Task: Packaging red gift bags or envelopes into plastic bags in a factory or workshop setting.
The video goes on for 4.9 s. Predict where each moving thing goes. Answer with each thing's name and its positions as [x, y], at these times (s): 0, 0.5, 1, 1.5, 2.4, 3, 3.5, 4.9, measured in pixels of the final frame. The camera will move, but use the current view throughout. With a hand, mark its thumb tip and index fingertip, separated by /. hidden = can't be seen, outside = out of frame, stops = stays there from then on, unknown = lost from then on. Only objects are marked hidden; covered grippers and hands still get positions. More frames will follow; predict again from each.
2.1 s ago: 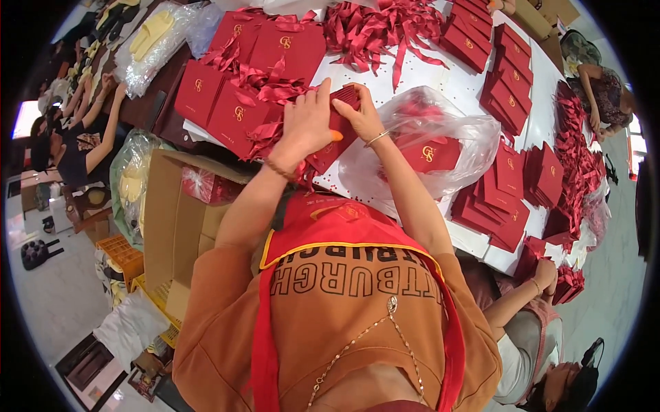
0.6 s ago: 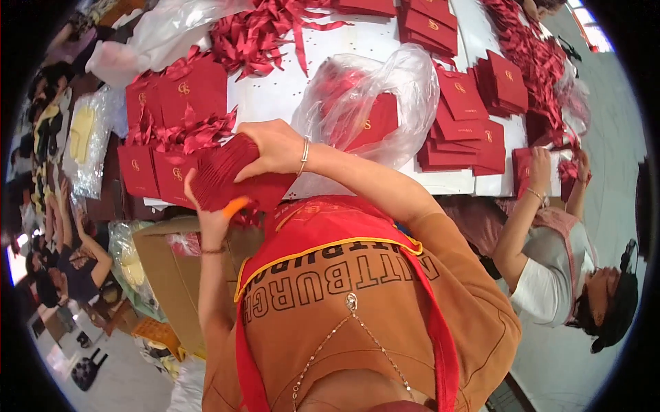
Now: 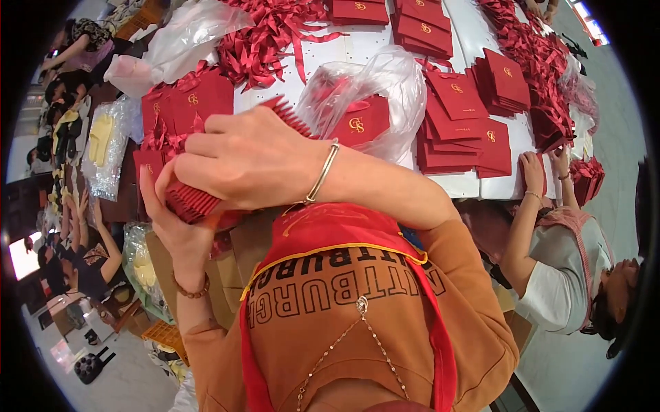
stack of red gift bags: [222, 180] [243, 153] [239, 133] [345, 146] [350, 133] [349, 136] [347, 129] [344, 124]
clear plastic bag: [363, 108] [363, 108] [359, 113] [367, 115] [366, 121] [361, 125] [359, 121] [361, 137]
left hand: [226, 198]/[145, 165] [247, 163]/[212, 132] [199, 152]/[195, 131] [316, 150]/[327, 145] [338, 126]/[347, 128] [337, 127]/[346, 127] [340, 126]/[335, 114] [333, 121]/[328, 106]
right hand: [209, 195]/[209, 170] [247, 172]/[233, 117] [350, 202]/[357, 179] [386, 203]/[381, 195] [392, 208]/[397, 201] [399, 162]/[392, 150] [394, 167]/[389, 158] [406, 213]/[389, 195]

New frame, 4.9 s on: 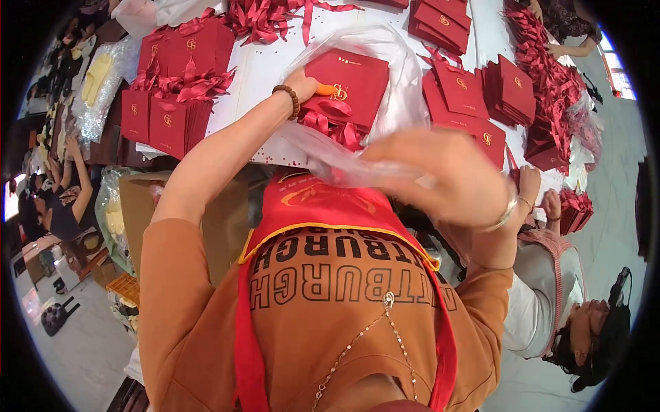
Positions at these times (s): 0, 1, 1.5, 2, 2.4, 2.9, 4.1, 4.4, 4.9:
stack of red gift bags: [342, 93] [339, 101] [343, 101] [339, 97] [342, 107] [338, 98] [344, 95] [344, 96] [341, 87]
clear plastic bag: [356, 103] [355, 111] [355, 130] [355, 107] [351, 101] [349, 108] [359, 104] [358, 104] [361, 84]
left hand: [331, 87]/[330, 72] [344, 90]/[340, 78] [339, 98]/[330, 85] [340, 95]/[342, 95] [346, 103]/[316, 74] [341, 99]/[314, 60] [347, 114]/[345, 71] [344, 115]/[348, 71] [343, 37]/[335, 33]
right hand: [385, 183]/[370, 160] [413, 111]/[439, 100] [556, 180]/[552, 163] [398, 74]/[398, 62] [382, 72]/[371, 60] [392, 68]/[382, 62] [365, 121]/[370, 110] [343, 121]/[349, 91] [340, 128]/[341, 86]

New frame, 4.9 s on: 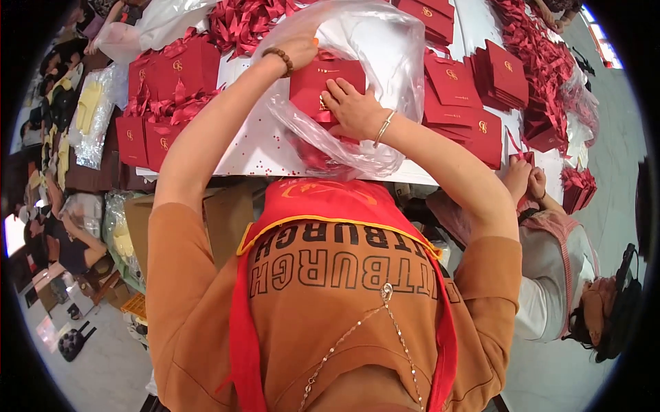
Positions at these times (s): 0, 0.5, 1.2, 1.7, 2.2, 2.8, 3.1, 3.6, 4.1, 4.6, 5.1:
stack of red gift bags: [326, 95] [330, 103] [318, 113] stops
stack of red gift bags: [163, 139] [163, 139] [163, 139] [172, 147] [180, 143] [189, 147] [197, 137] [222, 131] [233, 115] [186, 114] [194, 110]
left hand: [321, 43]/[314, 40] [306, 155]/[323, 144] [170, 146]/[155, 150] [184, 140]/[160, 135] [191, 138]/[178, 134] [201, 142]/[195, 137] [215, 139]/[197, 118] [238, 132]/[215, 106] [238, 123]/[225, 100] [191, 112]/[168, 92] [198, 121]/[187, 112]
right hand: [331, 134]/[326, 92] [340, 130]/[333, 91] [344, 128]/[332, 88] [344, 132]/[334, 93] [345, 131]/[331, 93] [343, 132]/[331, 94] stops

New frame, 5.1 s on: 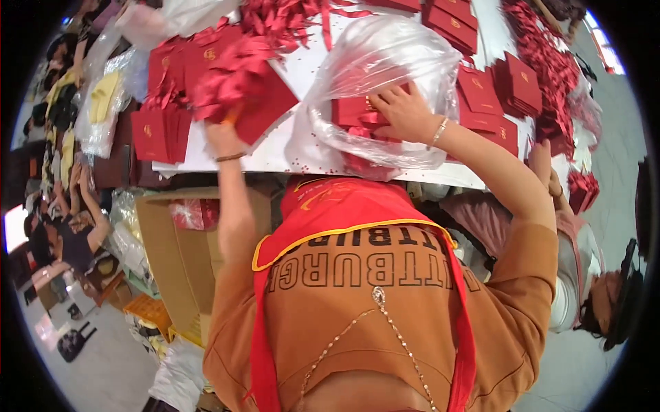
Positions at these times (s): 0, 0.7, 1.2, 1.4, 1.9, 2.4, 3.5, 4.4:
stack of red gift bags: [247, 95] [391, 149] [345, 32] [382, 74] [358, 86] [360, 90] [366, 89] [369, 91]
clear plastic bag: [379, 95] [379, 95] [379, 95] [379, 95] [379, 95] [379, 95] [415, 145] [376, 133]
left hand: [234, 112]/[222, 101] [369, 109]/[397, 99] [311, 9]/[337, 7] [339, 43]/[360, 42] [341, 66]/[350, 70] [345, 70]/[352, 75] [359, 71]/[359, 72] [363, 75]/[362, 67]
right hand: [381, 133]/[375, 94] [379, 127]/[371, 100] [379, 120]/[370, 97] [377, 126]/[366, 98] [382, 127]/[370, 98] [405, 132]/[414, 82] [440, 151]/[439, 148] [385, 125]/[378, 77]

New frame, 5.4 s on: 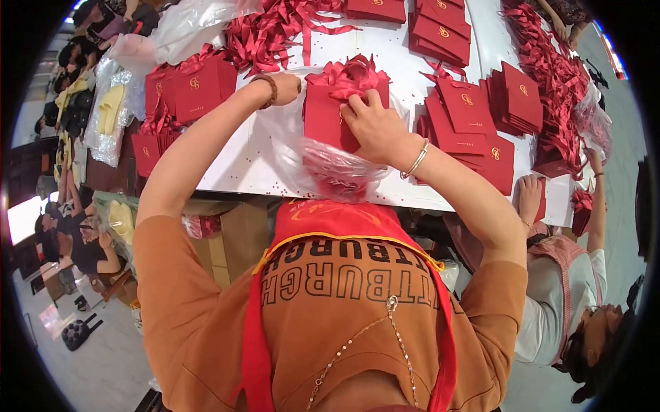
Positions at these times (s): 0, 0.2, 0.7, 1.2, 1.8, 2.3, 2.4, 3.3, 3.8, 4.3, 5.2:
stack of red gift bags: [150, 150] [150, 150] [150, 150] [150, 150] [150, 150] [150, 150] [159, 149] [172, 157] [182, 157] [253, 140] [266, 95]
clear plastic bag: [330, 144] [337, 135] [337, 130] [343, 95] [349, 107] stops
left hand: [297, 91]/[305, 85] [305, 79]/[314, 70] [347, 38]/[361, 28] [353, 17]/[350, 13] [318, 132]/[327, 115] [136, 144]/[120, 139] [144, 150]/[129, 147] [162, 163]/[163, 150] [178, 168]/[181, 162] [249, 156]/[232, 118] [257, 119]/[234, 103]
right hand: [356, 146]/[350, 106] [361, 141]/[351, 107] [357, 138]/[350, 112] [357, 151]/[352, 115] [359, 152]/[350, 110] [367, 151]/[348, 101] [372, 150]/[351, 100] [364, 158]/[352, 104] [369, 148]/[357, 100] [362, 150]/[350, 103] [367, 161]/[353, 104]

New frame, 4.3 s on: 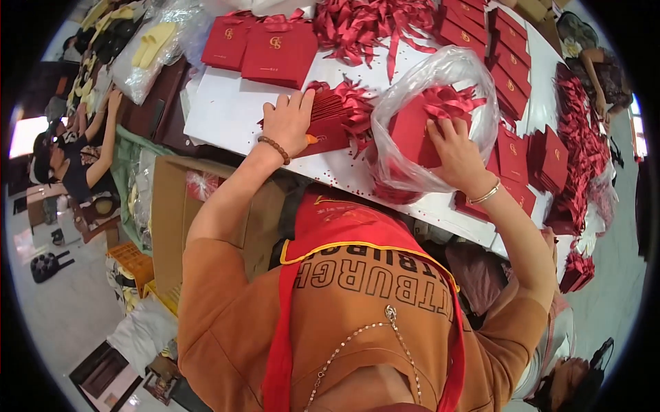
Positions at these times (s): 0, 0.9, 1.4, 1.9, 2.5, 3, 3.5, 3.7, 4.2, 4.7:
stack of red gift bags: [322, 122] [345, 82] [340, 87] [345, 86] [352, 85] [324, 117] [334, 117] [333, 126] [320, 127] [300, 114]
left hand: [311, 137]/[310, 93] [331, 103]/[311, 78] [341, 114]/[307, 88] [345, 116]/[327, 97] [348, 109]/[326, 90] [330, 120]/[355, 101] [321, 119]/[363, 93] [318, 130]/[354, 91] [313, 126]/[334, 78] [286, 114]/[291, 56]
right hand: [427, 166]/[431, 121] [429, 178]/[436, 123] [433, 180]/[436, 125] [433, 178]/[437, 123] [430, 182]/[436, 125] [427, 177]/[434, 123] [424, 173]/[431, 123] [421, 168]/[429, 123] [438, 161]/[442, 119] [433, 149]/[446, 112]

